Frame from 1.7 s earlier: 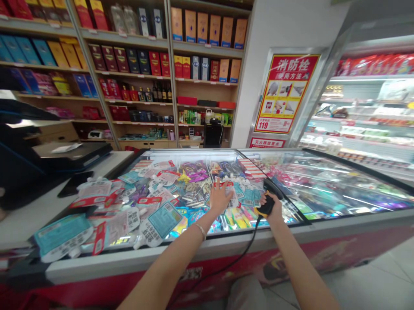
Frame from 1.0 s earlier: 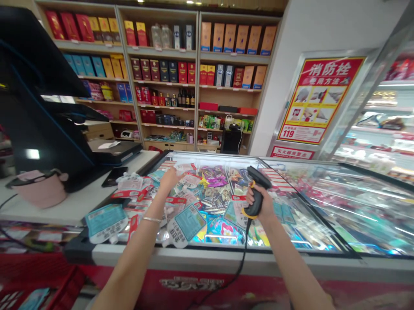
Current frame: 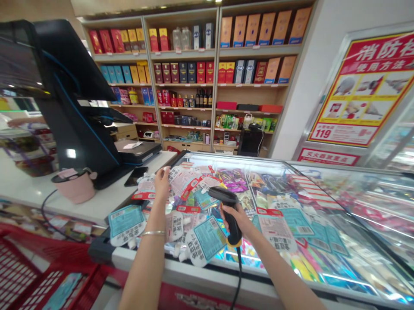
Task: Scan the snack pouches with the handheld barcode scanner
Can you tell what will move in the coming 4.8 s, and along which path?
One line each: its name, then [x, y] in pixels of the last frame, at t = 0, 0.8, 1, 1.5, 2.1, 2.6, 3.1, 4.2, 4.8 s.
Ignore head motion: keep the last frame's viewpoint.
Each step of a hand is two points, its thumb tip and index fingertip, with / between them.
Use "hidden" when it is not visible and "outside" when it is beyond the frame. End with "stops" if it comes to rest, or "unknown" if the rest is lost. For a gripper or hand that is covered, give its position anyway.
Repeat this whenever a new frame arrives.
black and yellow barcode scanner: [229, 214] [226, 218] [233, 210] [359, 237] [373, 252] [338, 218] [229, 199] [226, 213] [226, 214]
red and white pouch: [182, 183] [182, 187] [196, 187] [298, 206] [295, 223] [282, 221] stops
teal and white pouch: [206, 198] [206, 198] [206, 198] [206, 198] [206, 198] [204, 198] [203, 198] [185, 187] [185, 183]
left hand: [169, 167]/[171, 167] [174, 169]/[174, 168] [189, 171]/[189, 169] [261, 173]/[259, 173] [278, 205]/[273, 198] [222, 179]/[221, 175] [190, 183]/[188, 190] [179, 172]/[181, 177] [177, 170]/[179, 175]
right hand: [222, 206]/[221, 210] [219, 214]/[221, 218] [229, 203]/[229, 207] [357, 226]/[349, 227] [370, 240]/[366, 242] [335, 211]/[329, 209] [229, 191]/[227, 194] [221, 204]/[220, 210] [220, 206]/[219, 211]

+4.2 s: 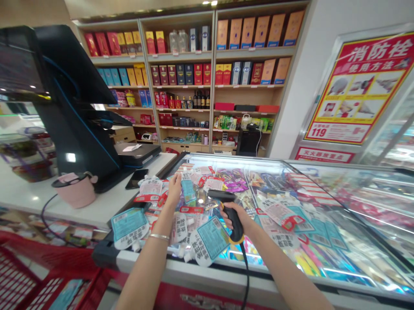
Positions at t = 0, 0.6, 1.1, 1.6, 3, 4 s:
black and yellow barcode scanner: [229, 213] [230, 214] [294, 208] [387, 248] [225, 206] [225, 212]
teal and white pouch: [188, 189] [187, 184] [216, 181] [288, 209] [287, 213] [287, 213]
teal and white pouch: [176, 179] [176, 179] [176, 179] [176, 179] [179, 181] [188, 175]
left hand: [181, 173]/[183, 179] [179, 172]/[181, 177] [207, 164]/[206, 171] [266, 188]/[269, 191] [177, 178]/[170, 178] [185, 166]/[181, 171]
right hand: [224, 204]/[223, 210] [224, 206]/[223, 211] [292, 201]/[286, 202] [383, 239]/[374, 236] [220, 196]/[218, 200] [221, 201]/[219, 207]

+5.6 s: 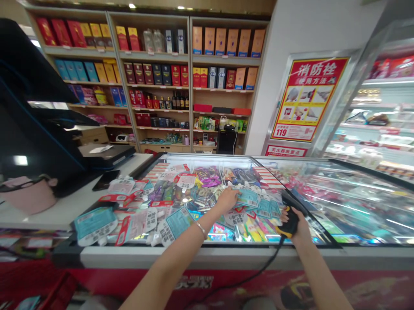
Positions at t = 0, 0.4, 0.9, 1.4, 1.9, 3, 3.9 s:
black and yellow barcode scanner: [290, 215] [253, 187] [195, 198] [194, 199] [192, 201] [288, 217] [211, 182]
red and white pouch: [169, 177] [169, 177] [169, 178] [165, 176] [167, 181] [243, 199] [243, 202]
left hand: [236, 195]/[240, 193] [163, 176]/[161, 176] [163, 179]/[155, 176] [156, 168]/[160, 165] [159, 170]/[164, 168] [240, 197]/[238, 189] unknown
right hand: [290, 209]/[289, 209] [253, 180]/[250, 179] [191, 190]/[189, 193] [190, 191]/[189, 196] [188, 194]/[189, 199] [286, 209]/[285, 211] [210, 177]/[210, 180]

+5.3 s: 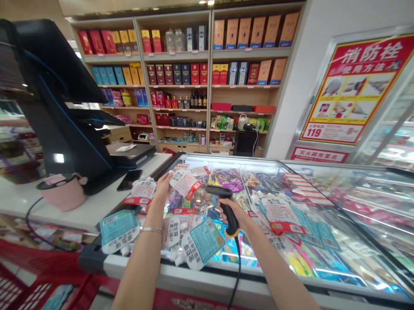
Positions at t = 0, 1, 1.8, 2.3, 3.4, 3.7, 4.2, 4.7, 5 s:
black and yellow barcode scanner: [226, 208] [372, 253] [317, 210] [202, 203] [210, 203] [293, 209] [344, 239] [353, 225] [260, 199]
red and white pouch: [185, 183] [285, 205] [271, 203] stops
red and white pouch: [141, 192] [141, 192] [141, 192] hidden [169, 178] [218, 178] [278, 203] [252, 194] [252, 194]
left hand: [174, 172]/[175, 172] [284, 199]/[274, 184] [175, 164]/[163, 153] unknown
right hand: [219, 199]/[220, 204] [371, 238]/[361, 239] [316, 203]/[308, 203] [200, 195]/[198, 197] [210, 196]/[207, 200] [292, 201]/[286, 201] [345, 230]/[340, 229] [349, 216]/[344, 212] [260, 191]/[255, 192]

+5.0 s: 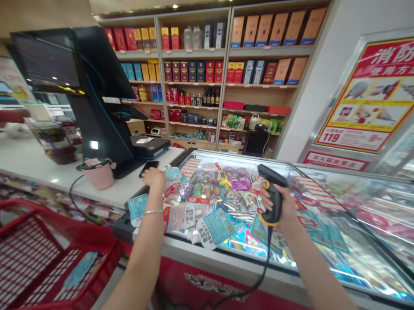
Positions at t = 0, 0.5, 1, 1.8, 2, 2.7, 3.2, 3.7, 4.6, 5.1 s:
black and yellow barcode scanner: [272, 193] [230, 200] [227, 206] [338, 220] [356, 235] [351, 222] [227, 188] [220, 200] [224, 196] [227, 193]
red and white pouch: [167, 185] [174, 184] [187, 180] [257, 194] [264, 194] [254, 201] stops
red and white pouch: hidden hidden hidden [171, 181] [171, 181] [171, 181] [173, 180] [174, 180] [197, 171] [198, 172]
left hand: [166, 170]/[155, 169] [171, 175]/[160, 169] [183, 170]/[179, 162] [253, 182]/[248, 171] [273, 199]/[266, 188] [228, 173]/[225, 166] [174, 179]/[164, 176] [176, 179]/[167, 179] [198, 176]/[196, 166] [198, 176]/[196, 166]
right hand: [273, 185]/[268, 186] [227, 191]/[224, 195] [221, 198]/[221, 204] [340, 214]/[332, 213] [359, 229]/[351, 228] [348, 212]/[341, 212] [226, 180]/[224, 185] [217, 191]/[215, 196] [222, 187]/[219, 192] [227, 185]/[224, 189]

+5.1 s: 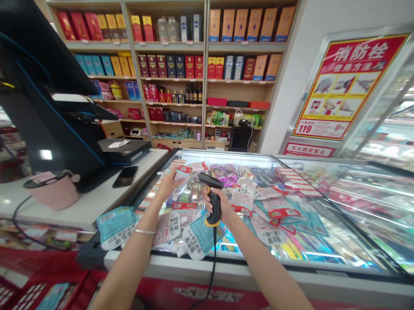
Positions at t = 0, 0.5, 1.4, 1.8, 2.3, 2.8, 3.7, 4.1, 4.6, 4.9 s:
black and yellow barcode scanner: [213, 196] [319, 207] [318, 201] [230, 185] [210, 206] [211, 207] [336, 210] [334, 228] [273, 193] [212, 195]
red and white pouch: [182, 176] [246, 195] [244, 198] [244, 198] [244, 198] [244, 198] hidden hidden hidden hidden
teal and white pouch: [169, 187] [169, 187] [169, 187] [169, 187] [177, 188] [179, 186] [251, 192] [250, 198] [246, 198] [246, 198]
left hand: [182, 179]/[180, 169] [242, 187]/[233, 176] [208, 172]/[209, 172] [160, 179]/[156, 181] [167, 185]/[166, 190] [176, 175]/[177, 179] [239, 182]/[238, 180] [252, 204]/[254, 194] [184, 170]/[183, 167] unknown
right hand: [212, 187]/[209, 192] [318, 200]/[311, 199] [317, 194]/[311, 194] [228, 177]/[226, 181] [206, 197]/[205, 202] [205, 201]/[205, 207] [336, 203]/[328, 203] [334, 218]/[331, 219] [266, 185]/[265, 187] [207, 187]/[206, 190]

